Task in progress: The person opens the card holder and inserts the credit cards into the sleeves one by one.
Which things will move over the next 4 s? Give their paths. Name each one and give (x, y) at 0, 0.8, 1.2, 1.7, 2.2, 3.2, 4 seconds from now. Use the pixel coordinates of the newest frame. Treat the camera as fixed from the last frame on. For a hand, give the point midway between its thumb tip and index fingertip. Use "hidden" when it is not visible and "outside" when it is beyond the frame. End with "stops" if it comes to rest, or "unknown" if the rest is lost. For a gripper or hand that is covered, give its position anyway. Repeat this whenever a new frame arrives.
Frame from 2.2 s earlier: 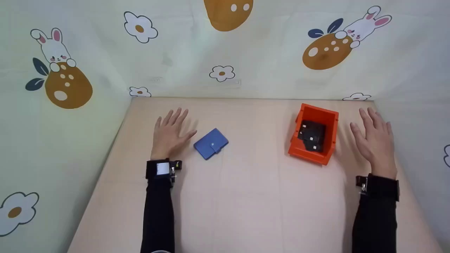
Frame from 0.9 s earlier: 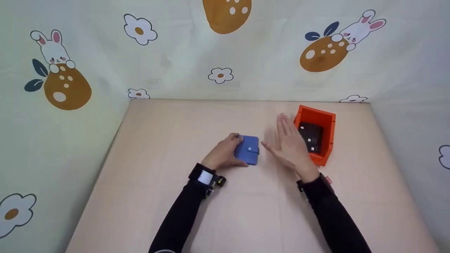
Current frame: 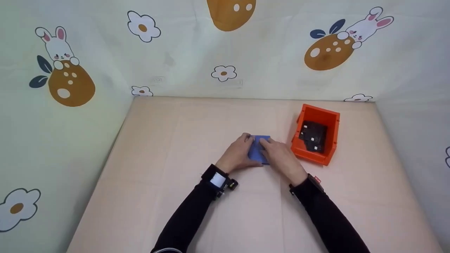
blue card holder: (259, 149) (261, 150) (261, 150) (260, 151) (250, 150) stops
left hand: (256, 152) (255, 152) (256, 152) (251, 149) (233, 151) stops
right hand: (258, 149) (278, 153) (279, 154) (281, 154) (280, 154) (295, 129) (307, 134)

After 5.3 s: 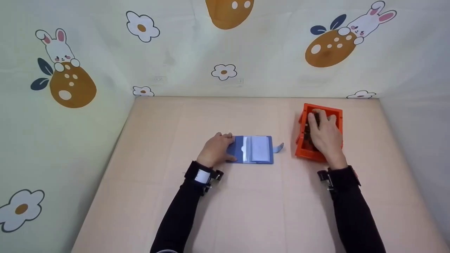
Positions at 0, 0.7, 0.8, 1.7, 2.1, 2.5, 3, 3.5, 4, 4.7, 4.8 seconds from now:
black credit card: (316, 119) (319, 124) (319, 124) (291, 134) (286, 136) (280, 137) (256, 140) (241, 131) (240, 134) (240, 138) (239, 140)
left hand: (233, 151) (233, 151) (233, 151) (235, 146) (234, 146) (234, 144) (247, 136) (237, 129) (239, 128) (234, 138) (233, 139)
right hand: (311, 114) (322, 113) (322, 113) (291, 122) (284, 124) (279, 125) (256, 129) (253, 144) (257, 151) stops

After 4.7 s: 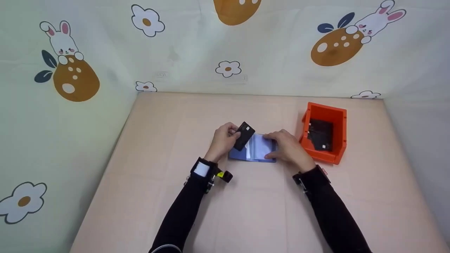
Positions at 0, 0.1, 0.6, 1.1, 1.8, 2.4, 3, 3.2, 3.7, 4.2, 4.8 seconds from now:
black credit card: (243, 136) (242, 137) (245, 142) (245, 142) (249, 146) (255, 147) (262, 147) (263, 148) (263, 147) (263, 147) (259, 148)
left hand: (237, 135) (236, 136) (240, 137) (240, 139) (244, 144) (250, 143) (255, 147) (257, 147) (252, 149) (249, 146) (248, 146)

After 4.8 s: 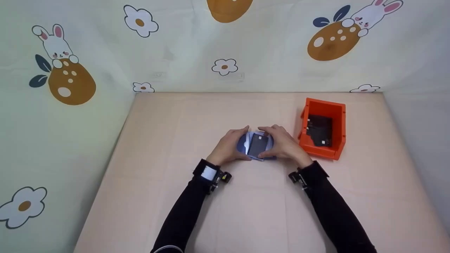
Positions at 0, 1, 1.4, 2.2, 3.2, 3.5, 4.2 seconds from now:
black credit card: (258, 145) (241, 144) stops
right hand: (256, 143) (246, 143) (245, 152) (299, 105) (311, 128) (316, 126) (312, 107)

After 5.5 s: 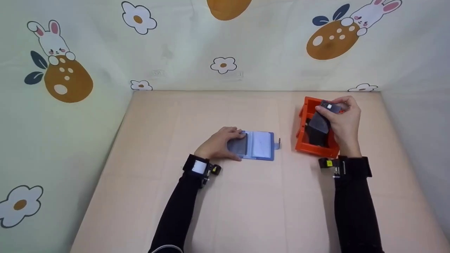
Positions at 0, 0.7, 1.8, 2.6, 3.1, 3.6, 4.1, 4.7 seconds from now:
black credit card: (330, 108) (322, 109) (254, 138) (252, 143) (253, 144) (250, 143) (240, 143) (238, 144)
right hand: (321, 104) (320, 102) (256, 140) (254, 144) (254, 145) (250, 146) (243, 151) (243, 153)

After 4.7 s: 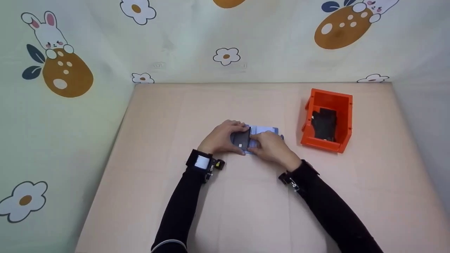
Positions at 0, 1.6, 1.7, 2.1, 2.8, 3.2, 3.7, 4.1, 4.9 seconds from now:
black credit card: hidden hidden hidden hidden hidden hidden (325, 114) (329, 110) (345, 107)

